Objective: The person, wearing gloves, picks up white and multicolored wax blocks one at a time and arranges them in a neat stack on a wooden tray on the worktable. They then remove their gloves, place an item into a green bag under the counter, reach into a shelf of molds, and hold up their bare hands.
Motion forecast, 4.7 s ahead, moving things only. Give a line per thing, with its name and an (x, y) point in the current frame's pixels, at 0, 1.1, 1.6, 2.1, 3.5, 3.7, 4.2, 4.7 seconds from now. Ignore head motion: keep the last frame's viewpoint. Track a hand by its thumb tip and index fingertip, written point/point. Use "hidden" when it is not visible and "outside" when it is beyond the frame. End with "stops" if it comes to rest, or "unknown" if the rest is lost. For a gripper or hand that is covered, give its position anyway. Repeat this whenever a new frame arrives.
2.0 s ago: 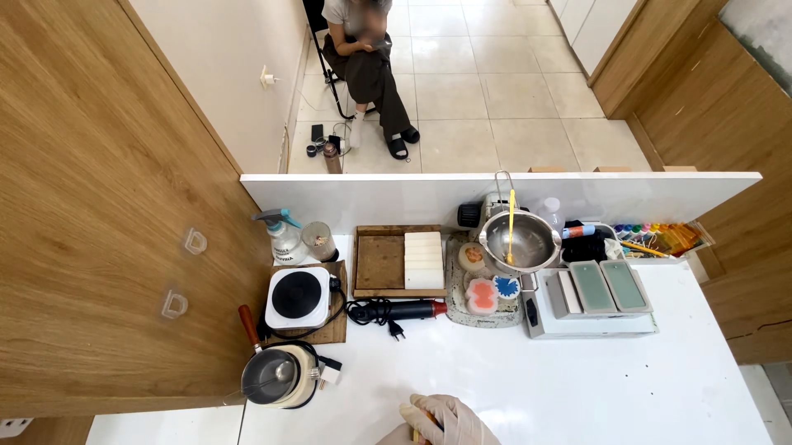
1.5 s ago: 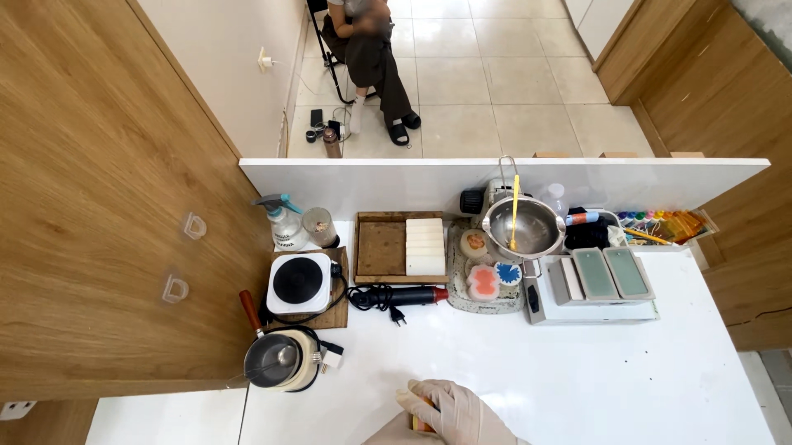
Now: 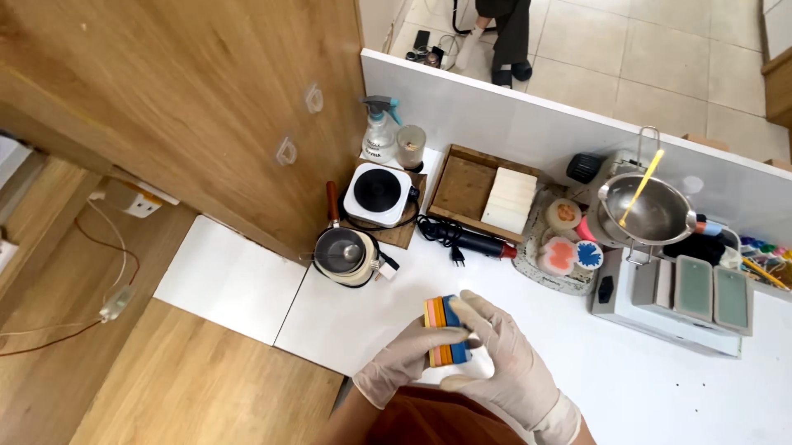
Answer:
stack of multicolored wax blocks: (445, 330) (477, 303) (478, 315) (477, 324) (477, 328) (481, 329) (509, 340) (544, 354)
left hand: (463, 332)/(469, 317) (499, 312)/(477, 297) (438, 274)/(487, 300) (460, 287)/(510, 298) (470, 295)/(503, 314) (475, 297)/(510, 313) (501, 309)/(536, 322) (535, 323)/(563, 338)
right hand: (444, 390)/(453, 304) (475, 328)/(509, 282) (466, 335)/(492, 299) (471, 347)/(491, 300) (467, 351)/(499, 294) (468, 353)/(500, 297) (496, 367)/(521, 310) (533, 378)/(561, 326)

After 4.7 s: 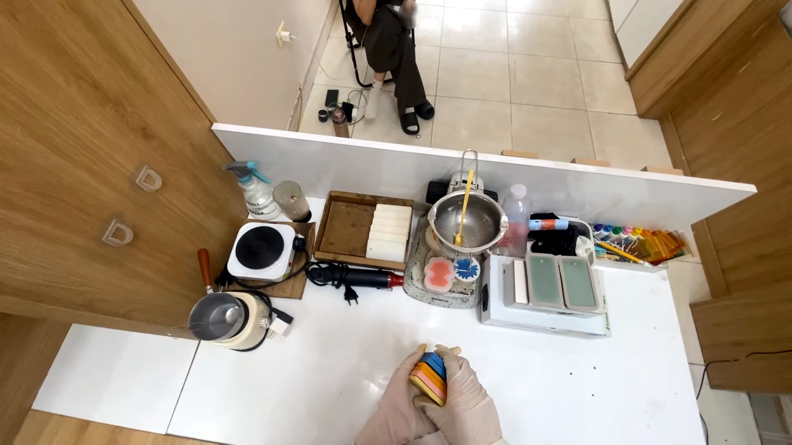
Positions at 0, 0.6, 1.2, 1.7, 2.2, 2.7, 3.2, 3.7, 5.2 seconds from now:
stack of multicolored wax blocks: (429, 377) (417, 400) (428, 419) (410, 380) (368, 308) (340, 228) (327, 225) stops
left hand: (420, 348)/(450, 357) (406, 368)/(443, 375) (369, 367)/(364, 350) unknown
right hand: (419, 405)/(438, 346) (404, 431)/(428, 379) (407, 426)/(433, 404) (396, 388)/(409, 369) (352, 319)/(364, 301) (330, 241)/(349, 217) (329, 239)/(329, 213) (337, 244)/(329, 212) (334, 240)/(330, 198)

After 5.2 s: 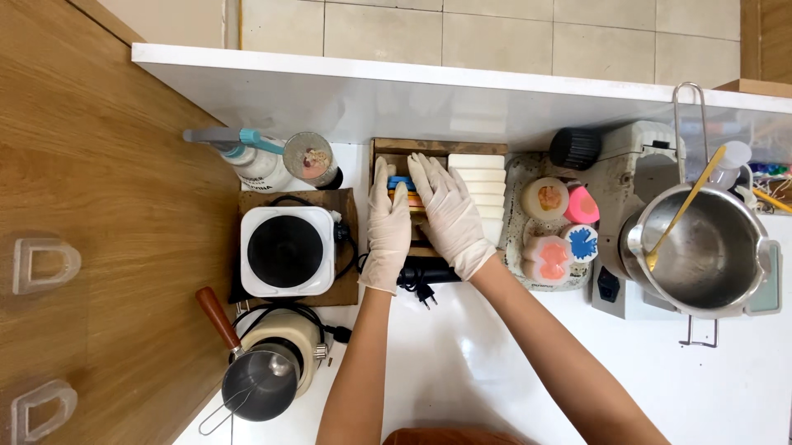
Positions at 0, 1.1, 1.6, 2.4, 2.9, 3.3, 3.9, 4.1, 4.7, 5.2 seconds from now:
stack of multicolored wax blocks: (403, 194) (415, 195) (414, 194) (418, 200) stops
left hand: (405, 187)/(386, 161) (398, 195)/(385, 167) (398, 200)/(388, 174) (395, 202)/(383, 174) (395, 193)/(380, 168) (391, 176)/(376, 159) (396, 172)/(380, 156) (403, 180)/(377, 155) (490, 333)/(491, 308) (590, 393)/(588, 364)
right hand: (417, 219)/(410, 159) (412, 238)/(423, 180) (411, 235)/(422, 184) (432, 231)/(440, 181) (493, 293)/(512, 254) (516, 178)/(514, 164) (502, 172)/(500, 159) (496, 182)/(507, 160) (510, 331)/(494, 299) (592, 372)/(572, 373)

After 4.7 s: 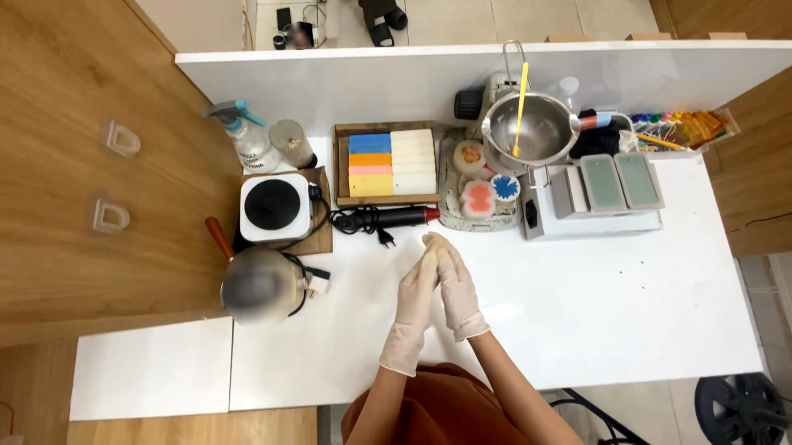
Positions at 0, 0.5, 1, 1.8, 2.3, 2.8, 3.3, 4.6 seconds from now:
left hand: (428, 257)/(435, 246) (498, 280)/(507, 272) (620, 302)/(622, 285) (576, 288)/(547, 272) (600, 296)/(572, 284) (615, 297)/(576, 270) (676, 347)/(651, 301) (597, 350)/(593, 350)
right hand: (442, 251)/(432, 234) (516, 282)/(505, 290) (625, 255)/(617, 273) (632, 358)/(645, 351) (630, 297)/(632, 312) (612, 297)/(609, 313) (676, 282)/(675, 290) (700, 269)/(711, 280)

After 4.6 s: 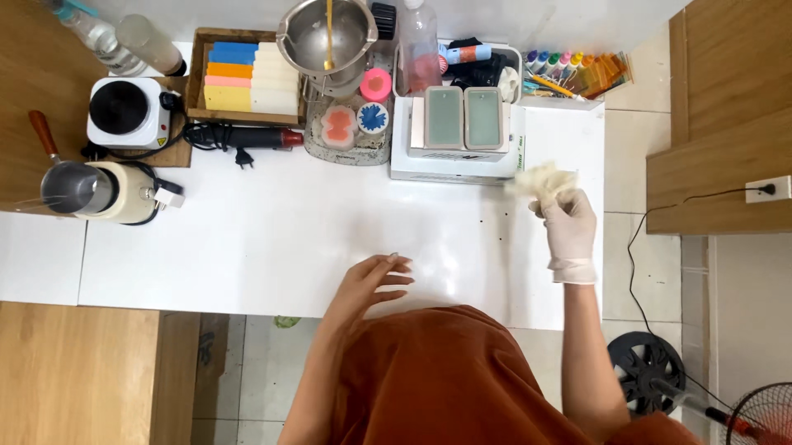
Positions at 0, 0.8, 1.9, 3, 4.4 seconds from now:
pair of white latex gloves: (544, 185) (437, 229) (407, 230) (402, 221) (368, 363)
green plastic bag: (287, 321) (287, 321) (287, 321) (287, 321) (302, 339)
left hand: (399, 257)/(413, 260) (449, 258)/(450, 252) (338, 216)/(343, 230) (314, 354)/(318, 348) (327, 342)/(311, 344)
right hand: (543, 192)/(551, 205) (438, 232)/(431, 228) (519, 241)/(517, 219) (407, 224)/(404, 209) (353, 360)/(352, 363)

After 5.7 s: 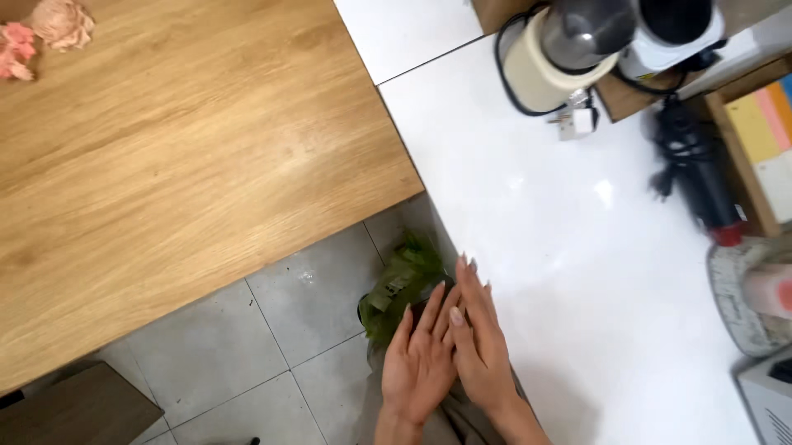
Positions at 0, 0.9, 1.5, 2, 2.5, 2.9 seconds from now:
left hand: (412, 310)/(445, 288) (708, 292)/(739, 264) (572, 30)/(671, 60) outside outside outside
right hand: (445, 325)/(451, 281) (693, 330)/(662, 269) (545, 164)/(577, 87) (542, 131)/(547, 116) (547, 62)/(528, 65) (533, 85)/(516, 94)

